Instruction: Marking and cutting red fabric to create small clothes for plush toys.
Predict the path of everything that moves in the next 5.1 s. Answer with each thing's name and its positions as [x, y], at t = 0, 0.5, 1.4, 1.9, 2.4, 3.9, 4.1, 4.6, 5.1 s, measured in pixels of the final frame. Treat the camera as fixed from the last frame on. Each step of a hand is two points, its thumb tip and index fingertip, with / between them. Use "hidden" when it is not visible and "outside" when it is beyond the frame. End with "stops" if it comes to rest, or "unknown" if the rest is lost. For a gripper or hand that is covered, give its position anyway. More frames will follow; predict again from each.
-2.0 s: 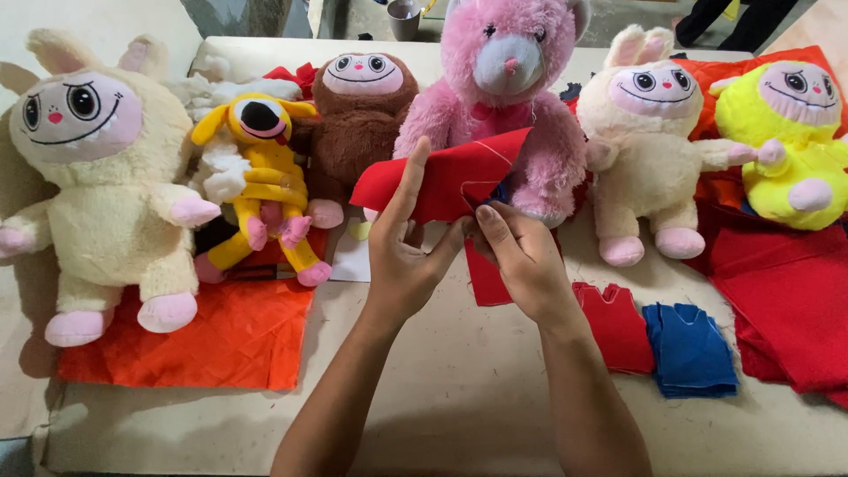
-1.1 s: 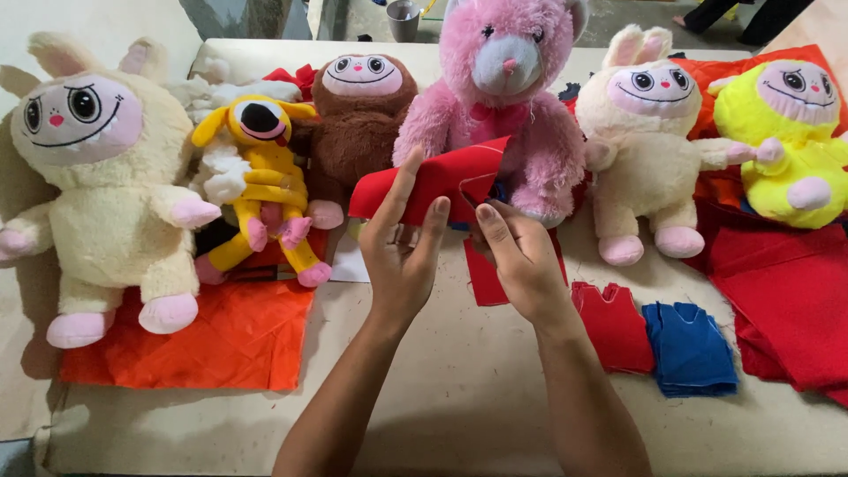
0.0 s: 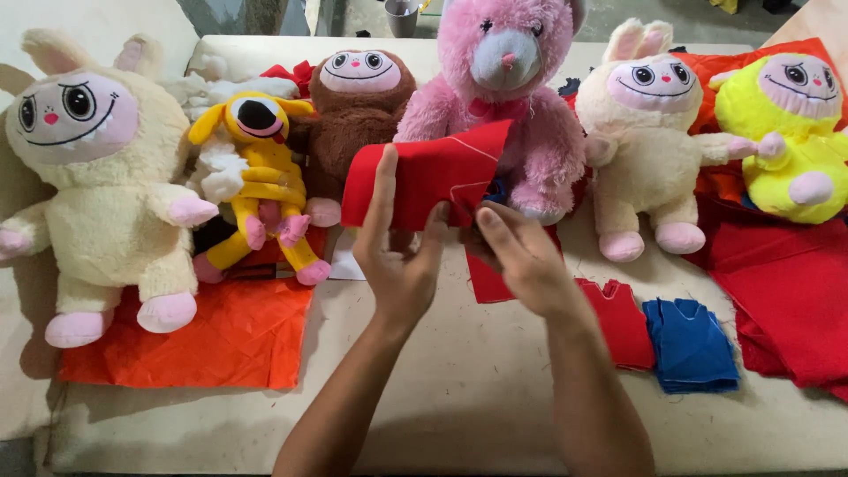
red fabric piece with chalk marks: [427, 178] [491, 215] [449, 183] [463, 192] [459, 188] [459, 186] [467, 187] [471, 188] [475, 190]
thread snips with red handle: [527, 194] [574, 187] [530, 222] [484, 223] [474, 218] stops
left hand: [442, 207]/[382, 155] [451, 217]/[462, 180] [446, 199]/[432, 160] [468, 218]/[459, 166] [459, 216]/[446, 159] [460, 215]/[442, 153] [467, 219]/[451, 158] stops
right hand: [490, 196]/[464, 237] [528, 190]/[551, 209] [543, 201]/[515, 244] [494, 214]/[497, 266] [486, 210]/[486, 267] [482, 208]/[480, 263] [480, 203]/[477, 261] [484, 204]/[490, 263] [485, 210]/[478, 262]

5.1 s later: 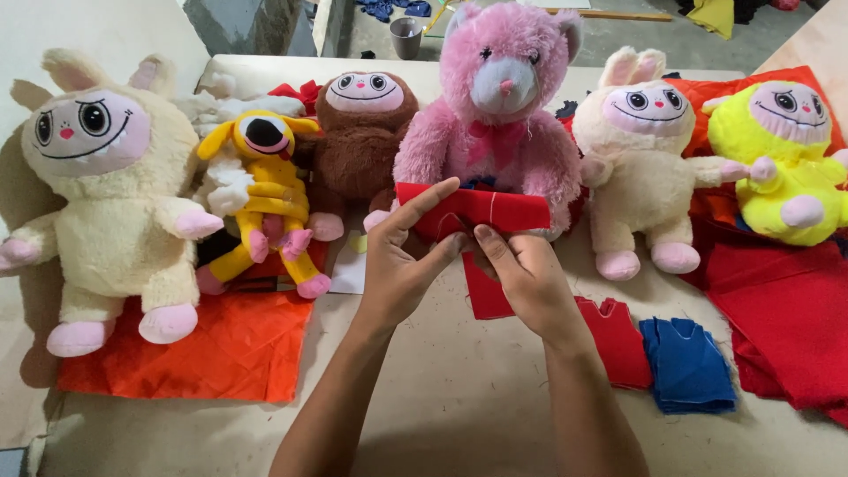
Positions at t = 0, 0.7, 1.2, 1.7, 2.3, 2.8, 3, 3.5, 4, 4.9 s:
red fabric piece with chalk marks: [473, 209] [471, 215] [478, 223] [489, 250] [498, 261] [506, 272] [506, 272] [503, 261] [454, 207] [433, 223]
thread snips with red handle: [469, 233] [471, 236] [471, 244] [473, 263] [478, 282] [481, 299] [481, 300] [492, 301] [502, 231] [515, 189]
left hand: [468, 238]/[454, 180] [465, 244]/[455, 184] [464, 258]/[462, 194] [459, 281]/[474, 220] [452, 308]/[478, 251] [460, 324]/[494, 265] [459, 328]/[495, 268] [460, 312]/[483, 242] [470, 256]/[459, 184] [428, 225]/[436, 199]
right hand: [483, 228]/[475, 278] [478, 228]/[460, 241] [477, 236]/[464, 252] [484, 272]/[470, 270] [492, 299]/[476, 288] [483, 304]/[483, 296] [481, 311]/[488, 303] [495, 302]/[505, 315] [457, 245]/[461, 234] [494, 187]/[491, 200]

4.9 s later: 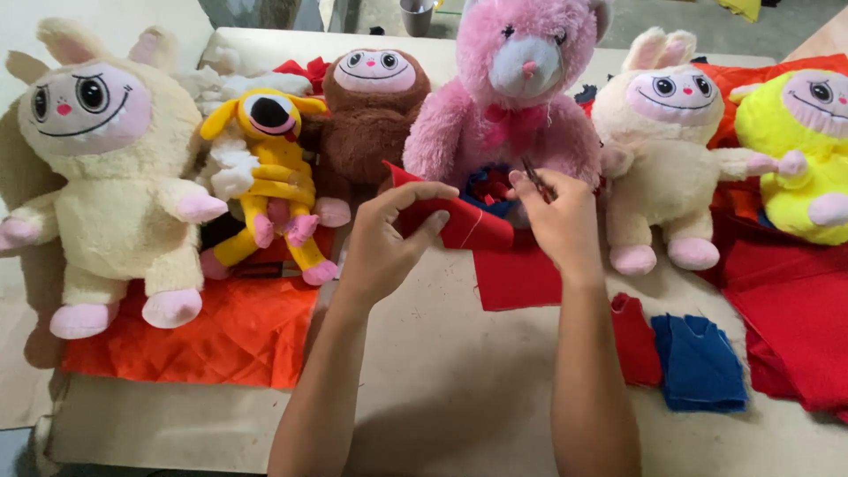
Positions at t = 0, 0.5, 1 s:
red fabric piece with chalk marks: [450, 216] [491, 218] [499, 283]
thread snips with red handle: [537, 182] [581, 205] [555, 242]
left hand: [445, 219]/[455, 191] [474, 238]/[469, 167] [491, 263]/[487, 268]
right hand: [514, 178]/[509, 192] [531, 228]/[532, 200] [521, 263]/[511, 236]

